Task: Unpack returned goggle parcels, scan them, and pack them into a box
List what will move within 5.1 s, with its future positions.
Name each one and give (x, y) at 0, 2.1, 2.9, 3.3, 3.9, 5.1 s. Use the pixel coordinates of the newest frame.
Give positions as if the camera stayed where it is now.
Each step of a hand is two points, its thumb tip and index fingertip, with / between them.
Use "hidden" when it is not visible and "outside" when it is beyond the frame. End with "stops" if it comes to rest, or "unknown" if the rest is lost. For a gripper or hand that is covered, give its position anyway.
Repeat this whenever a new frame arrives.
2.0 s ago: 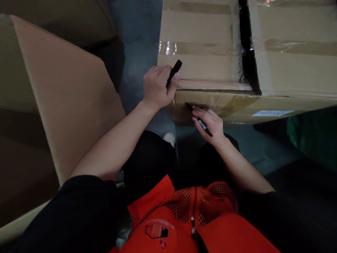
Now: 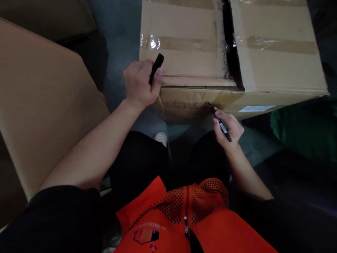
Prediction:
black marker pen: (221, 124) (234, 132) (256, 158) (220, 136) (210, 128) (239, 147)
black marker cap: (157, 65) (154, 65) (200, 143) (189, 145) (189, 143) (197, 140)
left hand: (162, 75)/(160, 73) (160, 69)/(158, 70) (202, 147)/(196, 147) (189, 149)/(182, 151) (188, 147)/(181, 150) (201, 145)/(196, 144)
right hand: (212, 122)/(212, 114) (226, 128)/(228, 123) (279, 152)/(240, 158) (215, 136)/(208, 129) (206, 129)/(200, 121) (258, 137)/(227, 145)

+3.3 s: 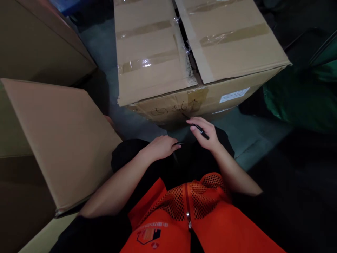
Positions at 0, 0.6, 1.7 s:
black marker pen: (197, 127) (189, 123) (216, 133)
black marker cap: (180, 143) (179, 142) (183, 136)
left hand: (180, 146)/(175, 150) (179, 145)/(174, 149) (186, 140)/(184, 140)
right hand: (193, 128)/(187, 124) (186, 124)/(179, 119) (228, 120)/(206, 135)

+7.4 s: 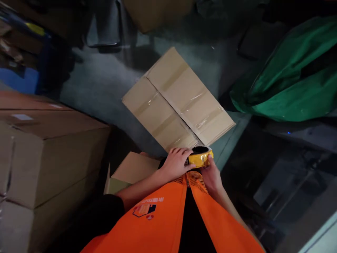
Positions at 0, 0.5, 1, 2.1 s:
yellow tape dispenser: (200, 157) (217, 159) (183, 153) (169, 144)
left hand: (193, 164)/(192, 152) (206, 158)/(211, 151) (173, 154)/(182, 147) (163, 128)/(165, 134)
right hand: (209, 155)/(204, 154) (227, 163)/(220, 164) (186, 157)/(187, 156) (175, 154)/(178, 150)

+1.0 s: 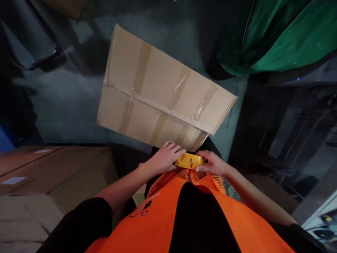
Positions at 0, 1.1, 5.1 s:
yellow tape dispenser: (189, 160) (168, 164) hidden
left hand: (178, 164)/(185, 152) (153, 148)/(160, 150) (227, 119)/(234, 105)
right hand: (193, 170)/(194, 162) (179, 175)/(181, 167) unknown

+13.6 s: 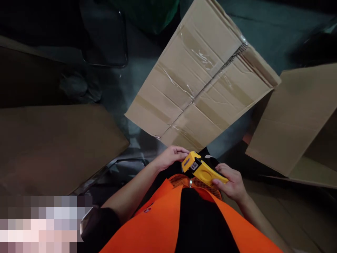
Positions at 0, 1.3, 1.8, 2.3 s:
yellow tape dispenser: (202, 169) (164, 127) (161, 127) (201, 154)
left hand: (190, 155)/(191, 155) (148, 99)/(149, 96) unknown
right hand: (213, 179)/(219, 182) (162, 129)/(170, 140) (160, 129)/(169, 140) (204, 157)/(209, 165)

